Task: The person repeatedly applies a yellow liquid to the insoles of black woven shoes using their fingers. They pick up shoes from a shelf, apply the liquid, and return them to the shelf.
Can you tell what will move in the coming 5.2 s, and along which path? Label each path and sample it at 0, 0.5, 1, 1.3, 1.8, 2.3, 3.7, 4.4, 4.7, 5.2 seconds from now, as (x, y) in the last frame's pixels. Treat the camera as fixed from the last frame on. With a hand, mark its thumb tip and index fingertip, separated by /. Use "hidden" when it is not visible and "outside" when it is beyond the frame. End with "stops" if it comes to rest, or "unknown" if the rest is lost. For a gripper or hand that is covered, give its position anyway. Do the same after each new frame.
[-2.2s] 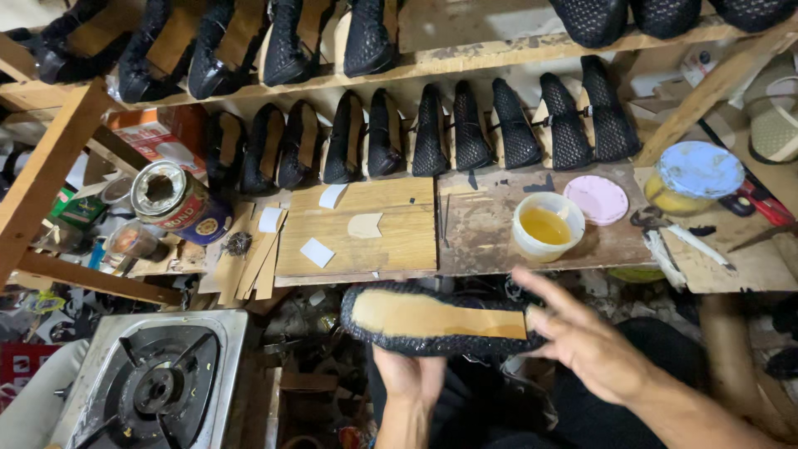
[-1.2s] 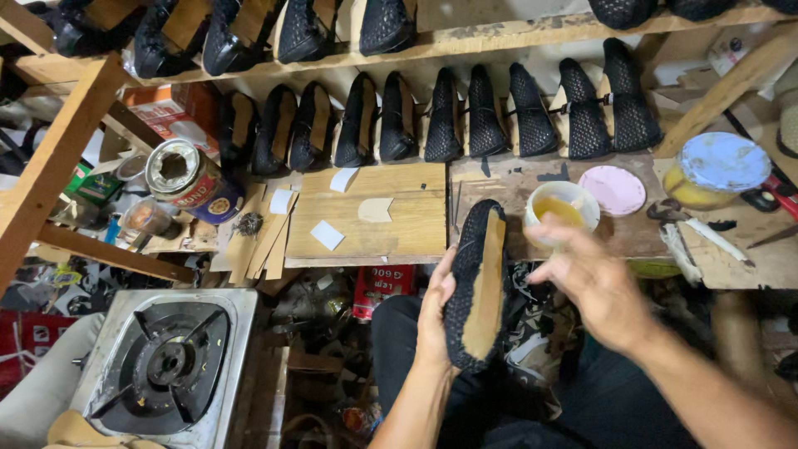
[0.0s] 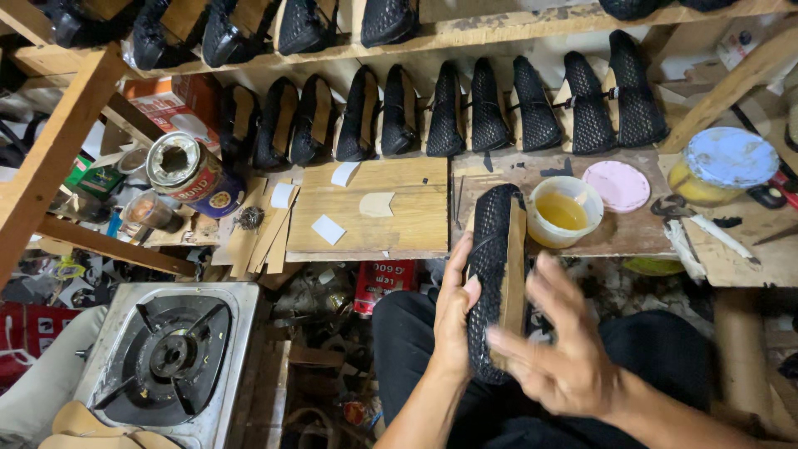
black woven shoe on a last: (497, 282) (487, 285) (471, 300) (471, 302) (497, 307) (487, 299) (475, 312) (476, 330) (494, 335) (493, 339)
left hand: (473, 283)/(473, 237) (460, 289)/(462, 243) (446, 302)/(442, 257) (444, 293)/(444, 255) (473, 297)/(470, 255) (470, 295)/(460, 253) (448, 296)/(452, 263) (451, 315)/(462, 279) (468, 320)/(481, 283) (470, 327)/(480, 286)
right hand: (510, 356)/(490, 334) (509, 315)/(496, 294) (533, 243)/(553, 209) (562, 232)/(562, 243) (512, 322)/(502, 268) (502, 357)/(495, 317) (540, 276)/(544, 260) (572, 266)/(546, 263) (519, 301)/(509, 257) (522, 298)/(511, 275)

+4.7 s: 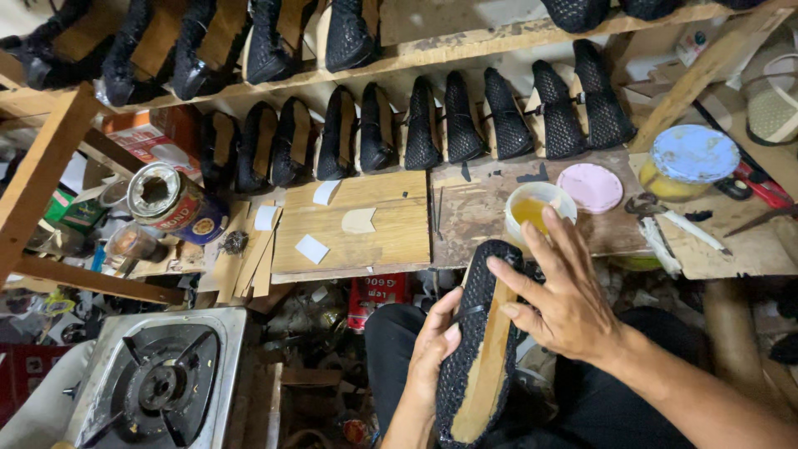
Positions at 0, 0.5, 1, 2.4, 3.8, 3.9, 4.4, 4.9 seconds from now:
black woven shoe on a last: (480, 343) (480, 346) (462, 348) (472, 347) (451, 354) (447, 353) (459, 344) (471, 322)
left hand: (453, 330)/(466, 291) (455, 336)/(464, 294) (433, 336)/(448, 297) (450, 347)/(453, 301) (420, 341)/(449, 297) (417, 337)/(444, 296) (429, 330)/(443, 293) (443, 310)/(455, 274)
right hand: (502, 307)/(488, 264) (504, 304)/(491, 283) (533, 249)/(542, 229) (497, 297)/(489, 272) (514, 299)/(500, 280) (517, 266)/(517, 248) (533, 214)/(541, 211) (492, 375)/(471, 347)

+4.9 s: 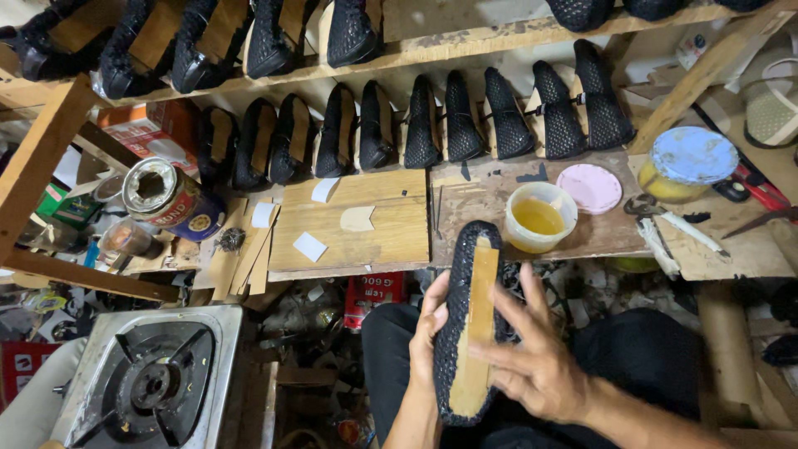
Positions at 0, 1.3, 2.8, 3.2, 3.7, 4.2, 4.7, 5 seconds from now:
black woven shoe on a last: (470, 322) (459, 296) (466, 299) (457, 300) (474, 330) (457, 319) (471, 321) (474, 317)
left hand: (442, 309)/(454, 273) (425, 292)/(433, 258) (433, 291)/(443, 257) (424, 295)/(438, 256) (436, 333)/(455, 277) (421, 319)/(438, 273) (443, 325)/(443, 274) (445, 322)/(447, 272)
right hand: (491, 374)/(470, 346) (521, 239)/(536, 220) (503, 341)/(474, 312) (491, 376)/(471, 347) (504, 312)/(491, 283) (492, 380)/(476, 338) (488, 357)/(474, 332) (482, 412)/(468, 374)

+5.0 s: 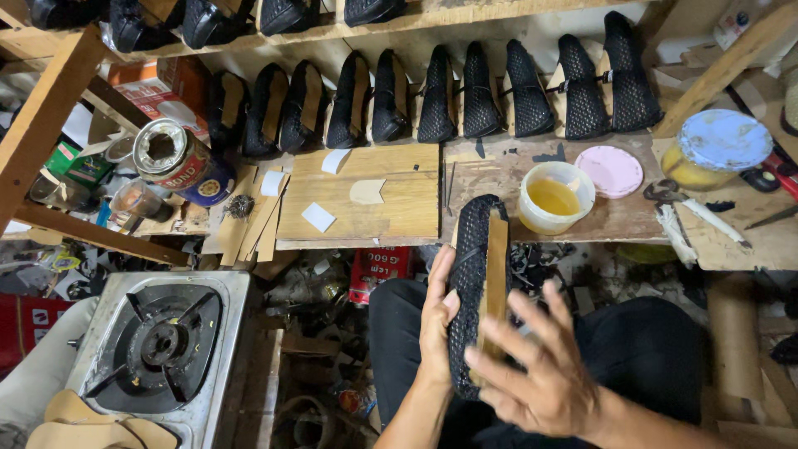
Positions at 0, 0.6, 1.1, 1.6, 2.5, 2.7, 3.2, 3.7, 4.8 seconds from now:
black woven shoe on a last: (480, 296) (447, 303) (458, 267) (428, 293) (495, 333) (499, 332) (499, 325) (465, 287) (507, 19)
left hand: (450, 298)/(455, 249) (379, 269)/(462, 258) (381, 266)/(445, 250) (378, 261)/(429, 254) (463, 288)/(503, 269) (465, 282)/(506, 279) (467, 275)/(504, 268) (422, 254)/(453, 240) (393, 193)/(386, 184)
right hand: (483, 387)/(471, 350) (549, 317)/(555, 234) (547, 319)/(549, 243) (531, 247)/(541, 210) (525, 329)/(493, 287) (516, 332)/(492, 291) (512, 366)/(489, 332) (526, 368)/(533, 288) (553, 104)/(588, 46)

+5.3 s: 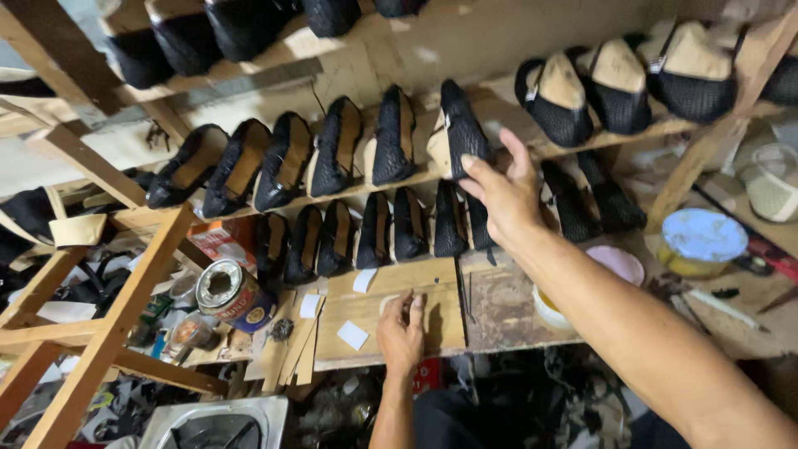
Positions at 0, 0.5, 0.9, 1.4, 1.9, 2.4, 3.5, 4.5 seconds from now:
black woven shoe on a last: (459, 132) (443, 129) (448, 141) stops
black woven shoe on a last: (554, 100) (554, 100) (554, 100) (552, 94) (573, 248) (536, 435) (545, 435) (509, 435)
left hand: (419, 298)/(411, 291) (423, 299)/(417, 288) (423, 301)/(415, 288) (426, 306)/(419, 293) (443, 318)/(415, 284) (510, 411)/(506, 360) (517, 429)/(517, 374) (493, 411)/(496, 378)
right hand: (468, 156)/(505, 124) (442, 145)/(485, 99) (488, 160)/(514, 98) (548, 93)/(592, 26) (670, 272)/(636, 249) (577, 404)/(568, 349) (542, 439)/(540, 383) outside/(520, 382)

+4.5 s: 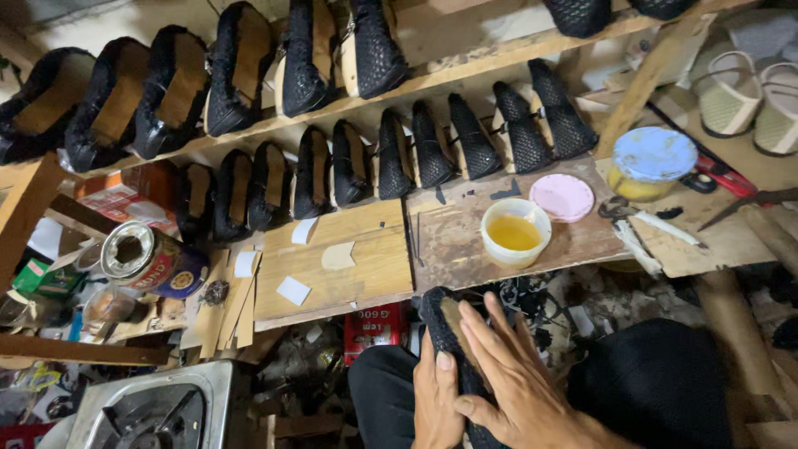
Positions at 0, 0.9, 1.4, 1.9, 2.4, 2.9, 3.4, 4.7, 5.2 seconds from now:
black woven shoe on a last: (461, 372) (452, 382) (500, 382) (499, 386) (474, 382) (466, 382) (498, 380) (502, 391) (477, 386)
left hand: (443, 353)/(448, 319) (408, 351)/(423, 308) (459, 369)/(470, 311) (465, 360)/(481, 314) (427, 348)/(445, 322) (423, 345)/(442, 309) (462, 340)/(481, 307) (472, 352)/(485, 313) (433, 349)/(456, 312)
right hand: (459, 401)/(469, 322) (518, 244)/(536, 230) (505, 365)/(483, 322) (506, 362)/(481, 344) (505, 266)/(507, 234) (527, 257)/(530, 265) (513, 380)/(483, 345) (514, 375)/(496, 359) (524, 313)/(519, 298)

